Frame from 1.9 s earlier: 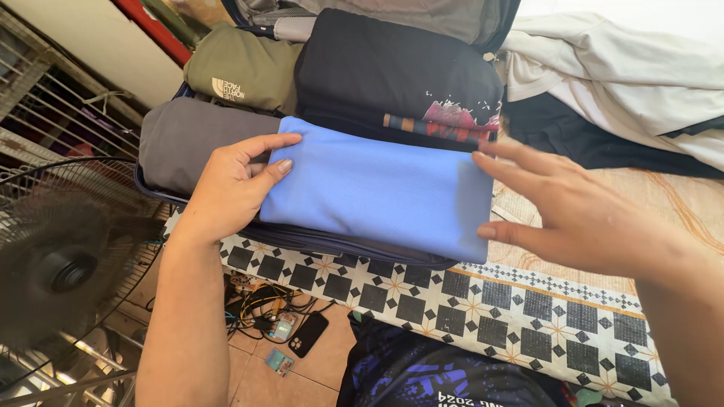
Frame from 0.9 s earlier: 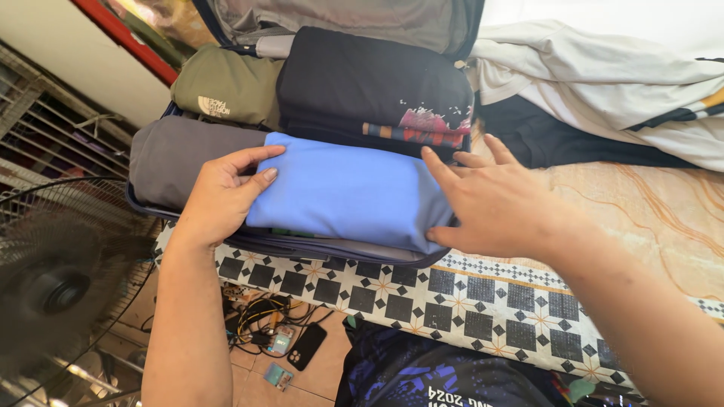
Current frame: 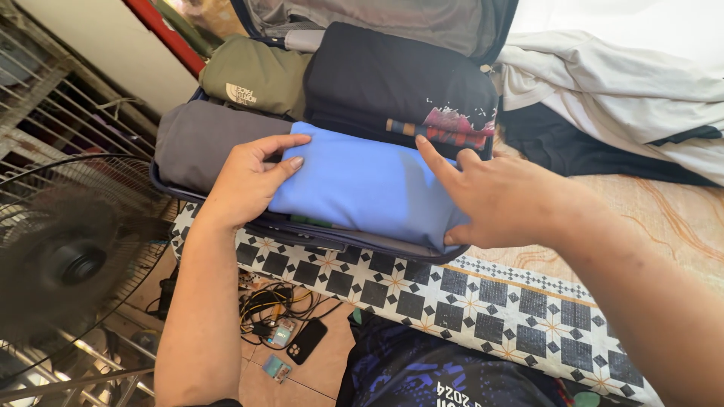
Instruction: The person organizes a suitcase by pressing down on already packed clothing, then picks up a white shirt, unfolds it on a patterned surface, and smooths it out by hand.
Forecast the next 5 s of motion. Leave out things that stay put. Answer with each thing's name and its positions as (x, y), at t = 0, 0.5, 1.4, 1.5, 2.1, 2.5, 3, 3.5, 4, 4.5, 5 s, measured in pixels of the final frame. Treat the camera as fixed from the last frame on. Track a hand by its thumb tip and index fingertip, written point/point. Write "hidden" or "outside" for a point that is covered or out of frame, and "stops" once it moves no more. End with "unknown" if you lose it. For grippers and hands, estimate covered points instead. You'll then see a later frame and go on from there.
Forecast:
left hand: (301, 163)/(310, 140) (274, 197)/(286, 153) (286, 195)/(297, 130) (290, 195)/(310, 129) (283, 200)/(307, 109) (282, 191)/(312, 122) (307, 198)/(323, 112) (449, 190)/(445, 148) (460, 206)/(462, 162) (466, 203)/(470, 163) (497, 138)/(506, 65)
right hand: (453, 244)/(429, 140) (443, 238)/(419, 137) (446, 237)/(423, 138) (447, 239)/(425, 143) (443, 235)/(427, 144) (443, 237)/(411, 137) (443, 237)/(417, 136) (495, 224)/(508, 115) (494, 240)/(492, 165) (499, 216)/(508, 201) (472, 233)/(478, 172)

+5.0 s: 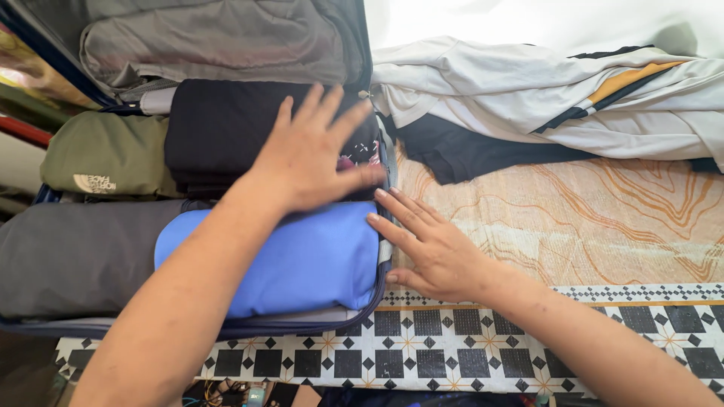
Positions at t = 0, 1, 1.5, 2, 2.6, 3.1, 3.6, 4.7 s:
white U SPORT shirt: (566, 102) (566, 102) (723, 98) (664, 140) (688, 166) (689, 180) (696, 181) outside
left hand: (378, 178)/(364, 102) (433, 220)/(429, 175) (607, 239)/(584, 203) (514, 159)/(494, 152) (557, 199)/(556, 204) (502, 170)/(498, 183) (545, 202)/(501, 162) (554, 181)/(540, 170)
right hand: (385, 277)/(372, 214) (535, 104)/(543, 71) (557, 124)/(559, 106) (523, 226)/(534, 231) (573, 187)/(575, 167) (637, 168)/(629, 160) (573, 184)/(576, 150) (598, 231)/(584, 227)

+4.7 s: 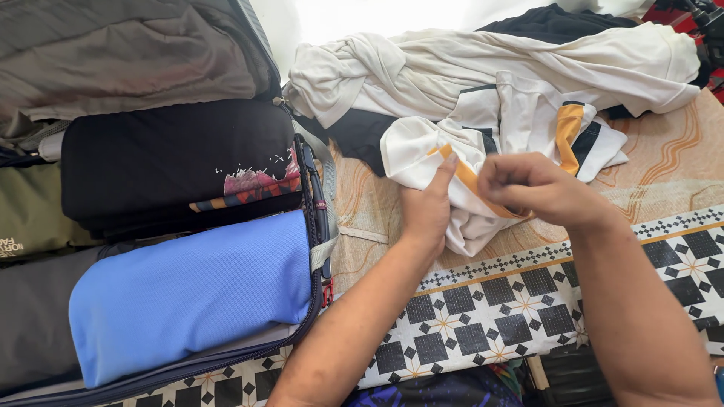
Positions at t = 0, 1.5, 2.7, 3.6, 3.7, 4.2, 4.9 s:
white U SPORT shirt: (492, 153) (506, 150) (501, 151) (513, 173) (513, 173) (517, 191) (497, 214)
left hand: (451, 157)/(444, 147) (413, 160)/(436, 159) (469, 169)/(436, 160) (464, 180)/(465, 168) (471, 187)/(467, 164) (513, 227)/(517, 193) (522, 235)/(507, 190)
right hand: (499, 196)/(488, 195) (465, 189)/(451, 181) (473, 174)/(469, 150) (582, 149)/(592, 149) (559, 162)/(575, 161) (505, 195)/(505, 180) (484, 205)/(467, 196)

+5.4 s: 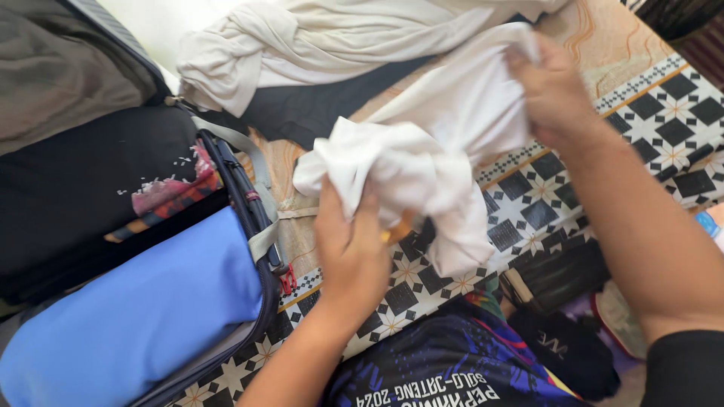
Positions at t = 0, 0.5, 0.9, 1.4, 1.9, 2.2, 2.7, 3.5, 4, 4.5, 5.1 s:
white U SPORT shirt: (424, 147) (382, 182) (407, 170) (424, 181) (401, 6) (412, 30) (411, 28) (414, 37) (416, 41) (414, 55) (410, 66)
left hand: (370, 192)/(369, 161) (56, 222)/(86, 185) (80, 166)/(108, 147) (121, 155)/(166, 163) outside (225, 1)/outside (345, 7)/outside (384, 68)/(382, 68) (408, 101)/(391, 95) (342, 125)/(318, 117) (341, 152)/(331, 121)
right hand: (506, 49)/(493, 41) (693, 22)/(678, 15) (703, 41)/(700, 28) unknown

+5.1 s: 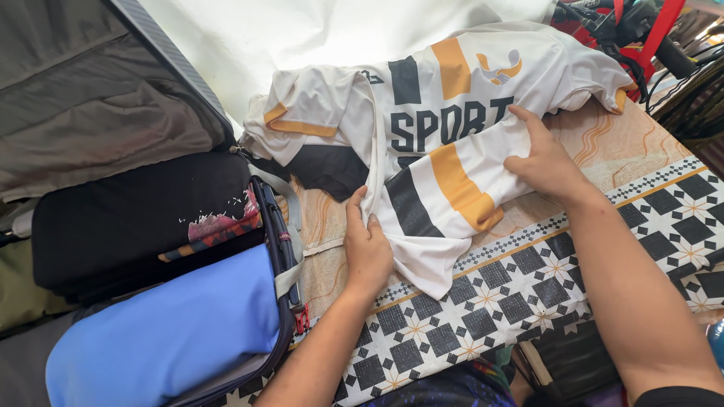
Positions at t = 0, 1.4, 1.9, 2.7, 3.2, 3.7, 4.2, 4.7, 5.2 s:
white U SPORT shirt: (439, 147) (436, 155) (433, 154) (440, 174) (440, 202) (439, 205) (443, 211) (444, 209) (440, 202)
left hand: (371, 216)/(365, 188) (375, 279)/(362, 232) (356, 260)/(330, 224) (356, 298)/(326, 258) (353, 360)/(333, 307) (318, 385)/(305, 337) (401, 334)/(382, 286) (415, 205)/(388, 170) (377, 202)/(339, 171)
right hand: (509, 161)/(513, 107) (545, 182)/(549, 145) (545, 178)/(549, 146) (604, 213)/(605, 170) (644, 269)/(633, 218) (654, 298)/(662, 238) (470, 210)/(471, 172) (425, 183)/(436, 133) (479, 155)/(488, 114)

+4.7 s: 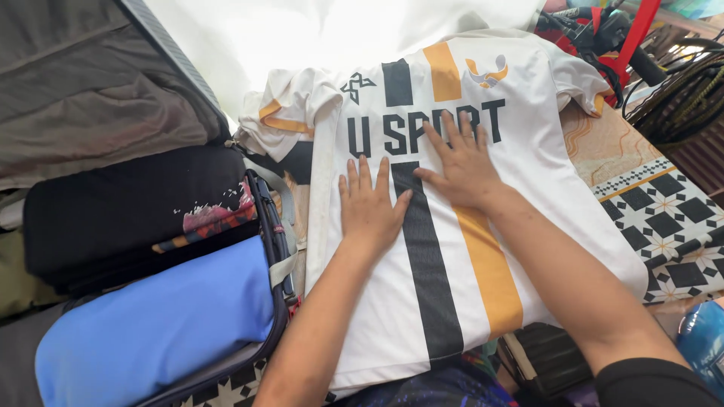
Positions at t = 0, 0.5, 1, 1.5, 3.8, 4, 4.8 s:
white U SPORT shirt: (436, 198) (432, 191) (434, 186) (439, 185) (425, 182) (422, 191) (424, 179)
left hand: (408, 193)/(381, 159) (371, 190)/(333, 159) (396, 175)/(364, 137) (472, 169)/(450, 131) (441, 155)/(438, 148) (442, 156)/(439, 149) (489, 153)/(479, 123)
right hand: (418, 172)/(428, 123) (470, 145)/(478, 105) (469, 145)/(477, 107) (479, 144)/(488, 106) unknown

